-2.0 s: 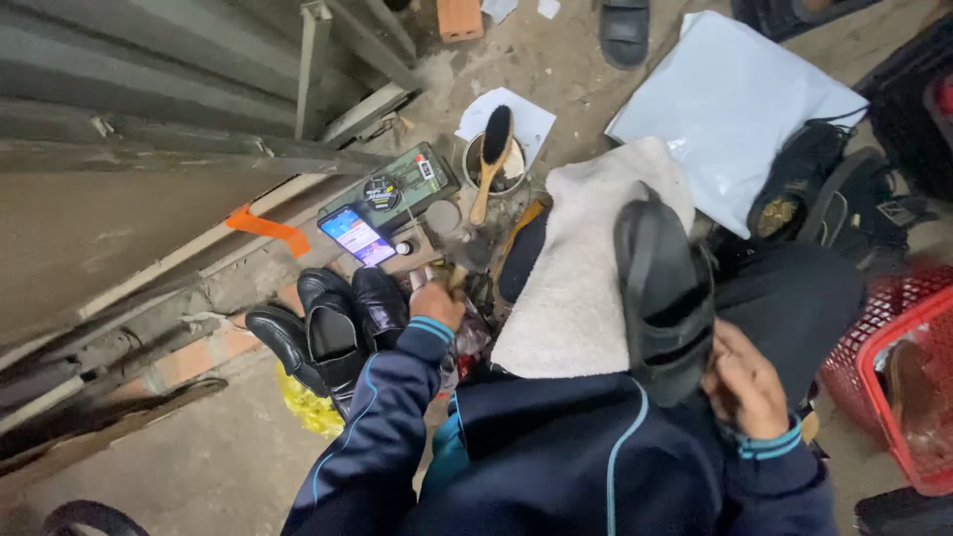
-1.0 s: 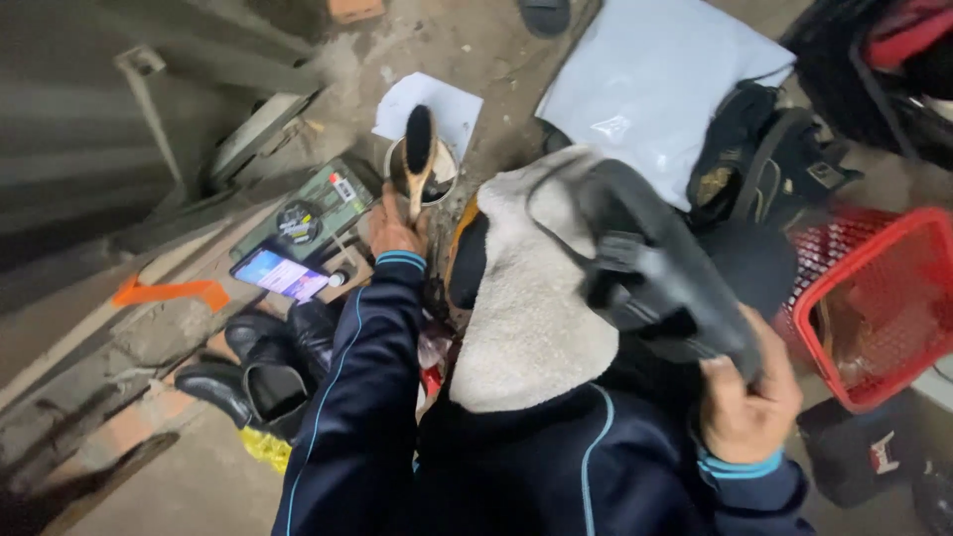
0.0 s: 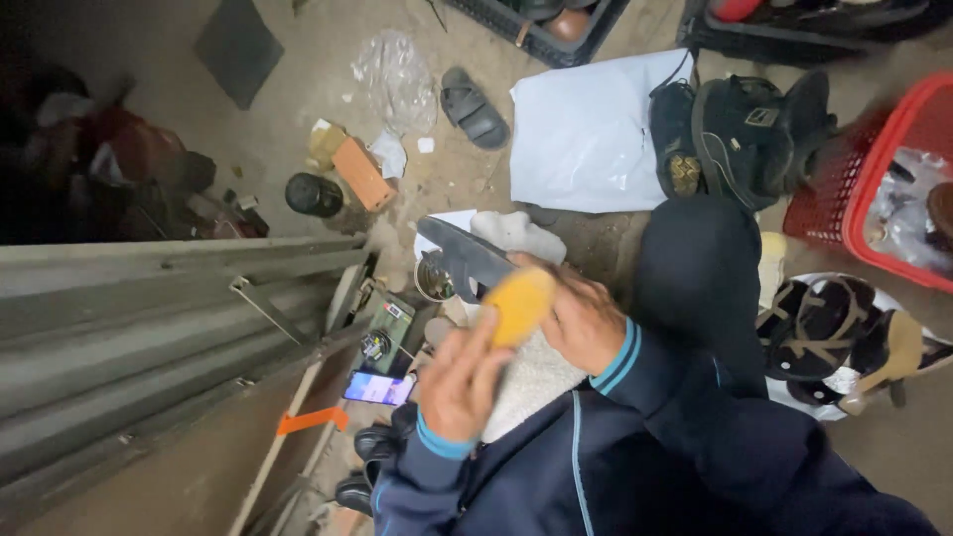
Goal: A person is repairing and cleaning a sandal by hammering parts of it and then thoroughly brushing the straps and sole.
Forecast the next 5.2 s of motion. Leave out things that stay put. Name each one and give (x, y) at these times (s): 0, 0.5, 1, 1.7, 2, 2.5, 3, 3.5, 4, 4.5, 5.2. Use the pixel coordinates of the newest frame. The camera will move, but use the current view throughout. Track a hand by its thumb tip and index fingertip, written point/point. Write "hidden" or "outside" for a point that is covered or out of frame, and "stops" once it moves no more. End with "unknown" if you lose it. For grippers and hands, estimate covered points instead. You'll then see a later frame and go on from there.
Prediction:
black strapped sandal: (469, 258) (514, 277) (531, 287) (523, 277) (525, 274) (508, 273) (501, 276) (493, 268) (539, 219) (572, 169) (609, 172)
wooden shoe brush: (514, 310) (463, 271) (412, 284) (504, 300) (438, 278) (403, 284) (435, 335) (484, 331) (552, 297) (544, 299) (512, 306)
left hand: (505, 355)/(491, 318) (454, 310)/(455, 298) (418, 318)/(403, 295) (485, 336)/(491, 311) (429, 311)/(424, 284) (410, 327)/(390, 300) (435, 376)/(417, 347) (479, 368)/(467, 340) (541, 340)/(536, 305) (536, 340)/(525, 309) (506, 341)/(495, 320)
right hand: (536, 293)/(516, 256) (547, 301)/(531, 262) (577, 282)/(563, 242) (572, 261)/(537, 228) (572, 260)/(538, 228) (551, 273)/(534, 229) (543, 282)/(533, 237) (536, 290)/(531, 237) (600, 231)/(538, 233) (589, 220)/(564, 196) (609, 190)/(587, 172)

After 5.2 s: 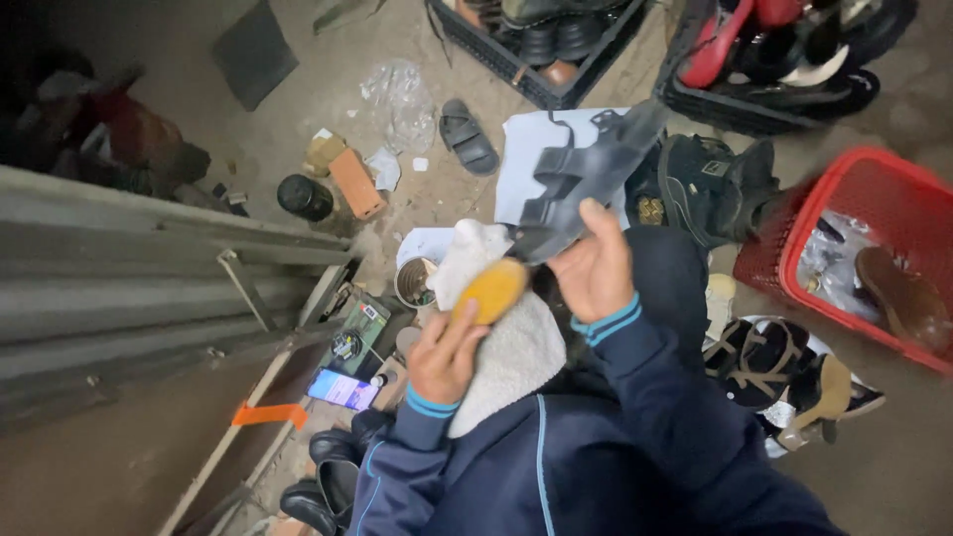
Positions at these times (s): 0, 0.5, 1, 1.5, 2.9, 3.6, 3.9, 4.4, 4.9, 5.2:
black strapped sandal: (584, 182) (555, 189) (559, 212) (497, 279) (531, 238) (518, 225) (536, 237) (486, 243) (499, 290) (500, 284)
wooden shoe brush: (488, 295) (513, 305) (475, 294) (442, 278) (493, 284) (498, 295) (471, 326) (506, 302) (467, 273) (464, 262)
left hand: (479, 329)/(471, 306) (507, 336)/(499, 312) (475, 336)/(458, 308) (446, 324)/(428, 297) (488, 333)/(479, 300) (489, 337)/(478, 305) (464, 365)/(452, 333) (493, 345)/(486, 313) (457, 317)/(448, 286) (464, 301)/(451, 277)
right hand: (582, 196)/(565, 181) (564, 218)/(537, 200) (603, 221)/(542, 191) (513, 258)/(484, 249) (556, 219)/(519, 224) (563, 226)/(516, 223) (579, 218)/(523, 220) (544, 260)/(510, 243) (499, 289)/(495, 256) (484, 287)/(496, 238)

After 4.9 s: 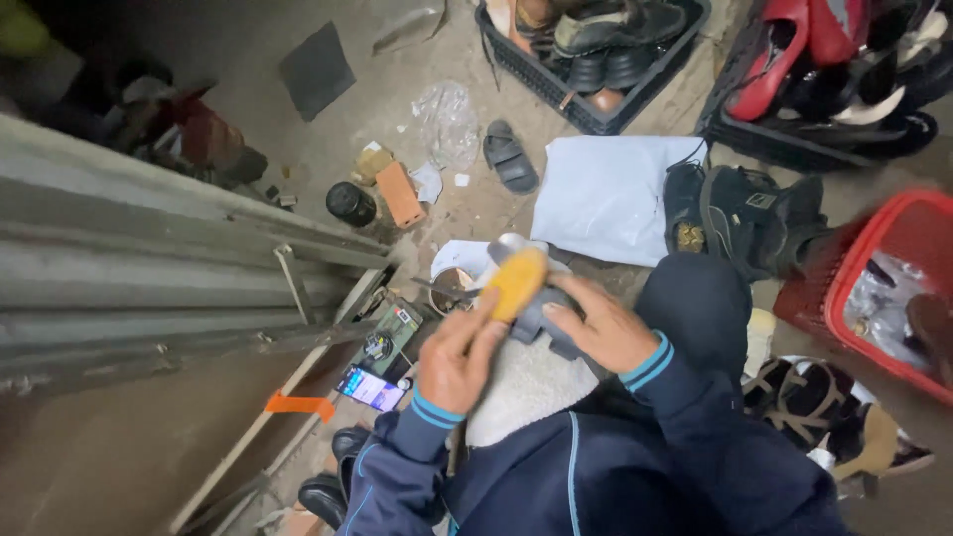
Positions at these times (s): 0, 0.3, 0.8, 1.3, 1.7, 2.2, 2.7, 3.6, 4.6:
black strapped sandal: (542, 305) (546, 299) (546, 284) (537, 270) (530, 310) (572, 321) (580, 320) (586, 320) (575, 238)
wooden shoe brush: (512, 286) (510, 275) (491, 275) (464, 267) (525, 303) (490, 318) (517, 329) (502, 297) (547, 318)
left hand: (499, 328)/(493, 297) (507, 313)/(497, 288) (480, 311)/(474, 289) (451, 335)/(441, 292) (510, 360)/(497, 320) (476, 361)/(471, 335) (502, 371)/(499, 345) (490, 337)/(483, 304) (537, 363)/(529, 326)
right hand: (543, 304)/(540, 272) (526, 302)/(541, 255) (522, 291)/(554, 262) (516, 265)/(529, 233) (579, 304)/(572, 259) (594, 314)/(568, 286) (603, 326)/(588, 288) (619, 322)/(602, 285) (594, 271)/(600, 240)

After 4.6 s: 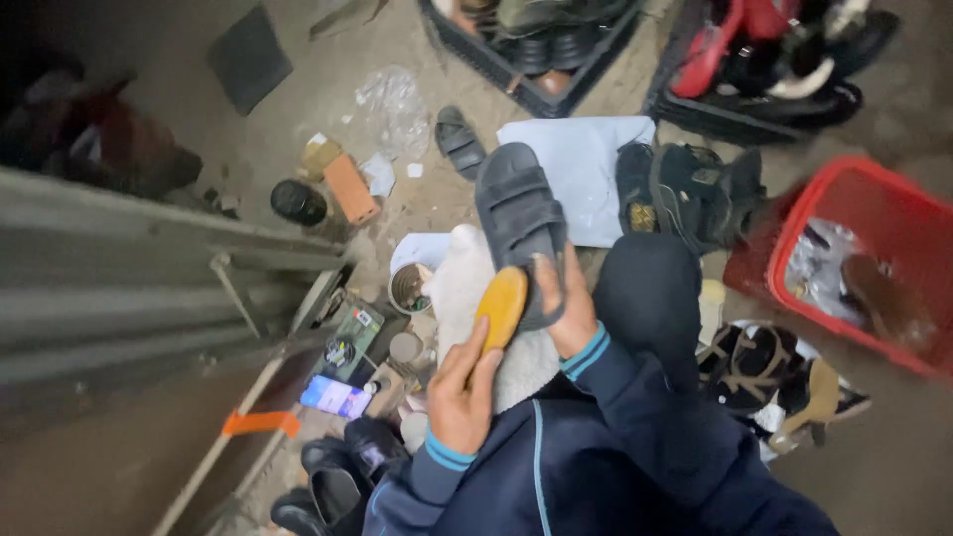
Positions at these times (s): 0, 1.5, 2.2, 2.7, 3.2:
black strapped sandal: (521, 223) (602, 161) stops
wooden shoe brush: (499, 310) (337, 393) (418, 311) (420, 304) (381, 294)
round open tin can: (412, 287) (412, 287) (412, 287) (418, 293) (380, 283)
left hand: (493, 356)/(481, 319) (374, 409)/(330, 398) (438, 334)/(441, 334) (436, 327)/(435, 320) (408, 300)/(403, 307)
right hand: (542, 256)/(545, 224) (622, 237)/(629, 225) (649, 281)/(681, 240) (649, 270)/(686, 229) (643, 267)/(673, 224)

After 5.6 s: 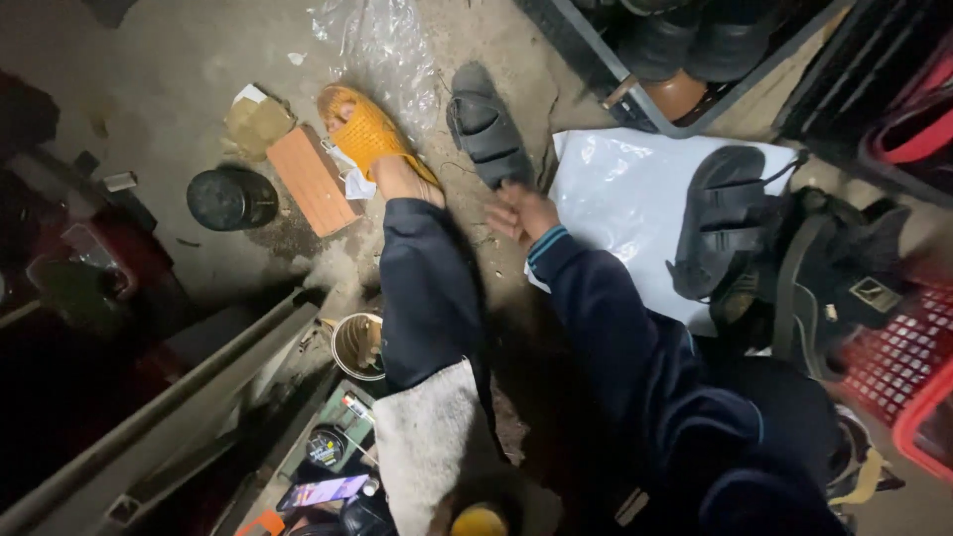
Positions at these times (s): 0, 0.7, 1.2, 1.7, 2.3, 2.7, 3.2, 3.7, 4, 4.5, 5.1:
black strapped sandal: (488, 128) (524, 32) (517, 114) (541, 233) (678, 309) (672, 318) (616, 317) (614, 321) (631, 334) (628, 354) (637, 379)
wooden shoe brush: hidden hidden (495, 521) (493, 509) (552, 267) (581, 274) (506, 292) (507, 292) (530, 294) (594, 371) (580, 355)
right hand: (503, 180)/(500, 187) (545, 121)/(567, 76) (543, 177)/(543, 200) (556, 253)/(562, 231) (685, 347)/(695, 314) (665, 348)/(676, 317) (617, 336)/(617, 306) (611, 324)/(615, 303) (641, 326)/(614, 317) (750, 371)/(641, 300) (752, 406)/(643, 319)

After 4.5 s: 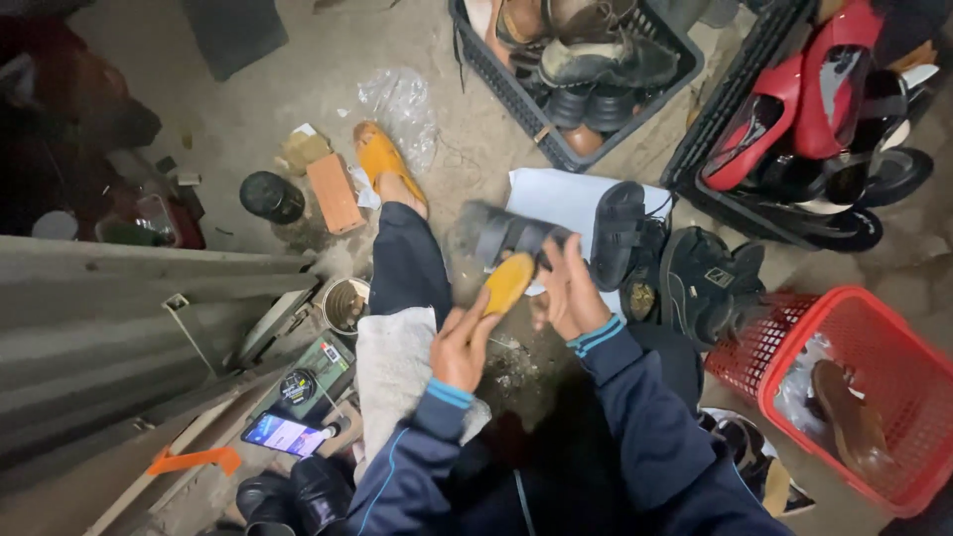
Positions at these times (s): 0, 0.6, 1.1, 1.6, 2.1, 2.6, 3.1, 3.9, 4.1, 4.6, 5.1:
black strapped sandal: (514, 238) (519, 254) (517, 258) (480, 255) (523, 272) (543, 265) (554, 266) (508, 313) (499, 320) (504, 331) (536, 316)
wooden shoe brush: (505, 284) (488, 249) (489, 270) (432, 247) (468, 266) (478, 276) (493, 277) (465, 258) (444, 254) (393, 254) (453, 286)
left hand: (495, 318)/(486, 293) (480, 289)/(467, 262) (479, 308)/(464, 280) (438, 285)/(419, 261) (459, 304)/(447, 278) (464, 307)/(460, 285) (481, 311)/(475, 286) (504, 303)/(446, 244) (465, 292)/(427, 255) (436, 275)/(425, 277) (451, 320)/(439, 290)
right hand: (576, 236)/(536, 235) (579, 258)/(537, 248) (617, 260)/(552, 271) (585, 276)/(514, 269) (557, 284)/(541, 262) (568, 282)/(580, 251) (563, 281)/(575, 246) (527, 326)/(511, 307) (517, 311)/(507, 273) (569, 314)/(506, 343) (569, 298)/(561, 336)

